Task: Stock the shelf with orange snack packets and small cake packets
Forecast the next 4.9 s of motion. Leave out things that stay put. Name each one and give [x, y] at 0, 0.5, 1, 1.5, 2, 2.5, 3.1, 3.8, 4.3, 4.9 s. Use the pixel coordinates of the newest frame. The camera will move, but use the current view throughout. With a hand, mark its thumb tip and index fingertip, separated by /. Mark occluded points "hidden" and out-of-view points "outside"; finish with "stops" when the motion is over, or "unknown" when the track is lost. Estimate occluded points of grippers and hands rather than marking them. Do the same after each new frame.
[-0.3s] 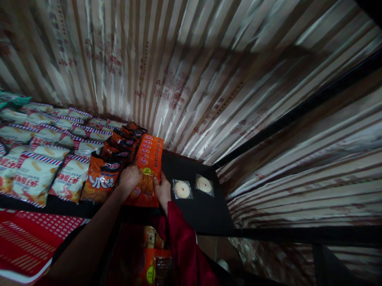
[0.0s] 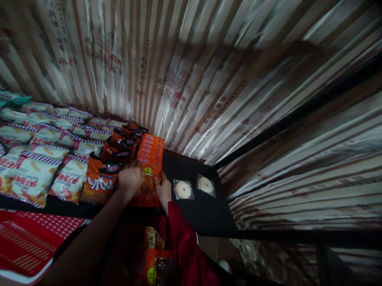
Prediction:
orange snack packet: [146, 185] [146, 188] [146, 192] stops
left hand: [142, 169]/[139, 165] [152, 174]/[155, 169] [153, 175]/[158, 167] [153, 175]/[158, 167] [154, 174]/[158, 167] [154, 174]/[158, 166] [154, 173]/[157, 166] [156, 171]/[157, 164] stops
right hand: [157, 177]/[159, 171] [156, 177]/[159, 171] [157, 179]/[159, 171] [157, 179]/[161, 172] [159, 177]/[160, 169] [160, 169]/[159, 162] stops

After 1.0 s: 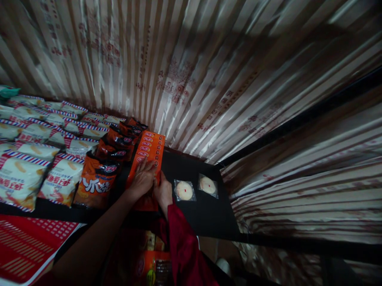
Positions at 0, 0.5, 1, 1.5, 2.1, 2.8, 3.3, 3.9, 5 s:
left hand: [152, 175]/[158, 167] [152, 175]/[158, 167] [153, 174]/[158, 166] [153, 174]/[157, 165] [153, 173]/[156, 165] [155, 171]/[157, 163] [155, 171]/[157, 163] [156, 170]/[157, 162] [154, 142]/[155, 139]
right hand: [156, 179]/[159, 170] [156, 179]/[161, 171] [158, 177]/[160, 169] [160, 168]/[158, 161] [159, 171]/[159, 162] [159, 172]/[160, 162] [159, 172]/[160, 162] [160, 170]/[160, 162] [169, 140]/[166, 141]

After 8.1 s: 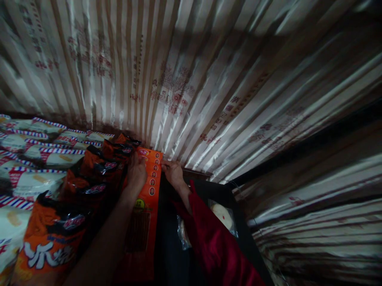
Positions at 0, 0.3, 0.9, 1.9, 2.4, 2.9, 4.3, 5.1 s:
left hand: [141, 165]/[143, 158] [141, 166]/[143, 160] [143, 166]/[145, 160] [145, 169]/[146, 160] [144, 169]/[146, 162] [144, 169]/[146, 161] [147, 167]/[150, 165] [150, 174]/[154, 169]
right hand: [163, 166]/[160, 165] [161, 168]/[159, 167] [162, 168]/[158, 167] [163, 168]/[158, 166] [163, 168]/[158, 166] [163, 168]/[158, 166] [163, 170]/[157, 167] [165, 175]/[157, 169]

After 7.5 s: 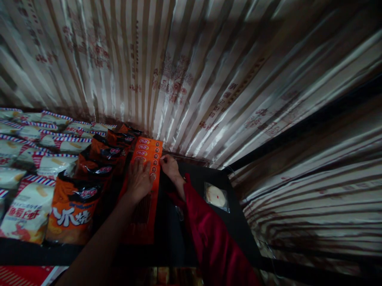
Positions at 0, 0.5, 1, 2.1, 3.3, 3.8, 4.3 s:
right hand: [162, 160]/[160, 160] [161, 161]/[161, 159] [164, 165]/[159, 164] [161, 166]/[159, 167] [161, 167]/[159, 167] [162, 167]/[160, 166] [163, 170]/[156, 167]

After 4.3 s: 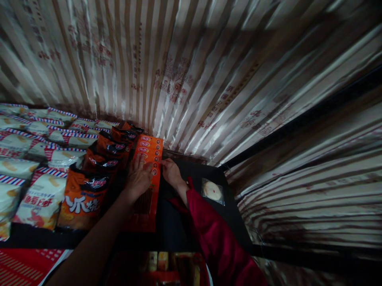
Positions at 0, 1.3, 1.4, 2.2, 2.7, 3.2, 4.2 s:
left hand: [153, 171]/[152, 163] [152, 171]/[151, 164] [152, 172]/[151, 164] [153, 172]/[151, 164] [153, 172]/[151, 164] [151, 172]/[151, 164] [146, 172]/[149, 166]
right hand: [164, 166]/[157, 164] [164, 168]/[163, 163] [163, 165]/[162, 160] [162, 163]/[160, 159] [164, 165]/[162, 159] [162, 176]/[159, 168] [159, 174]/[159, 169]

